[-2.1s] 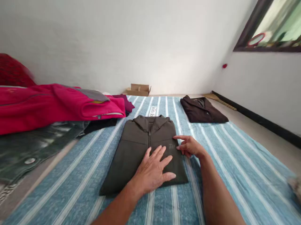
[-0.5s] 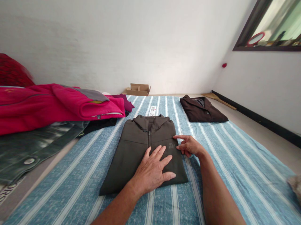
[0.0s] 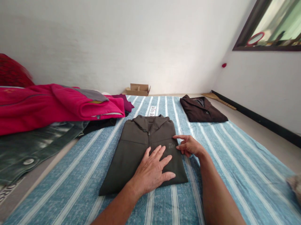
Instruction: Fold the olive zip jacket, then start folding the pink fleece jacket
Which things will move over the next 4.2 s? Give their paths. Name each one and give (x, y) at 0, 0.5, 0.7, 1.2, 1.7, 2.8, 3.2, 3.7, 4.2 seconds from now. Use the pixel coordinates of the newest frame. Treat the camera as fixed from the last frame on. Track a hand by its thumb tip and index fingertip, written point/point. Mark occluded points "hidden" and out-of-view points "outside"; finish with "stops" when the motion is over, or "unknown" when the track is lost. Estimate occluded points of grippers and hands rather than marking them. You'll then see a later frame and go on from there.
right hand: (177, 147)/(173, 138) (177, 148)/(173, 138) (177, 148)/(173, 138) (177, 148)/(173, 138) (177, 147)/(173, 138) (177, 149)/(172, 139) (176, 148)/(171, 139) (174, 147)/(172, 139) (172, 129)/(172, 123)

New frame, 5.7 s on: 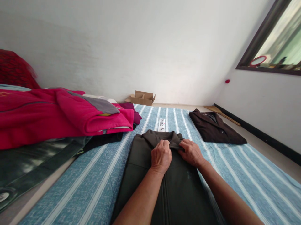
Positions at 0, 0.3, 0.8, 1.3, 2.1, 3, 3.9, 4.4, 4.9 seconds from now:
olive zip jacket: (163, 178) (163, 179) (163, 178) (163, 179) (165, 181) (162, 182) (162, 181) (160, 187) (160, 187)
left hand: (167, 148)/(169, 148) (166, 147)/(169, 147) (166, 147)/(170, 148) (165, 151)/(170, 152) (172, 150)/(169, 144) (172, 150)/(170, 141) (168, 151)/(170, 142) (151, 140)/(157, 133) (151, 143)/(158, 141)
right hand: (179, 149)/(180, 150) (181, 144)/(183, 148) (178, 139)/(170, 140) (180, 138)/(174, 139) (175, 143)/(170, 140) (173, 144)/(168, 140) (172, 143)/(169, 141) (168, 145)/(166, 145) (167, 146)/(166, 146)

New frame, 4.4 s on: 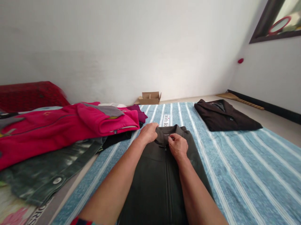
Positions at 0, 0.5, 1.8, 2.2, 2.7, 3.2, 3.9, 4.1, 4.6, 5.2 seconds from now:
olive zip jacket: (166, 174) (166, 174) (165, 168) (164, 165) (164, 163) stops
left hand: (153, 134)/(159, 128) (155, 138)/(161, 135) (151, 140)/(144, 130) (150, 140)/(146, 135) (147, 138)/(146, 136) (148, 141)/(149, 135) (149, 143)/(149, 131) (149, 142)/(147, 129) (150, 144)/(152, 135) (150, 137)/(158, 134)
right hand: (170, 138)/(169, 137) (169, 139)/(169, 139) (170, 140)/(169, 140) (170, 140)/(169, 140) (170, 140)/(169, 141) (170, 140)/(169, 141) (167, 139)/(167, 142) (167, 140)/(168, 142) (167, 140)/(167, 142) (162, 141)/(167, 144)

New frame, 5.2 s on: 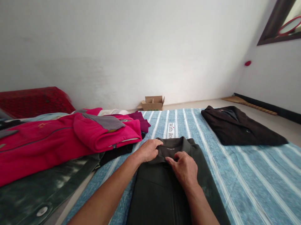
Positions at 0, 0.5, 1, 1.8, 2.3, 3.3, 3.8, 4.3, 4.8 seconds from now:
left hand: (155, 152)/(164, 148) (156, 152)/(164, 152) (157, 149)/(159, 152) (157, 156)/(160, 158) (158, 156)/(162, 158) (161, 159)/(162, 158) (166, 157)/(166, 158) stops

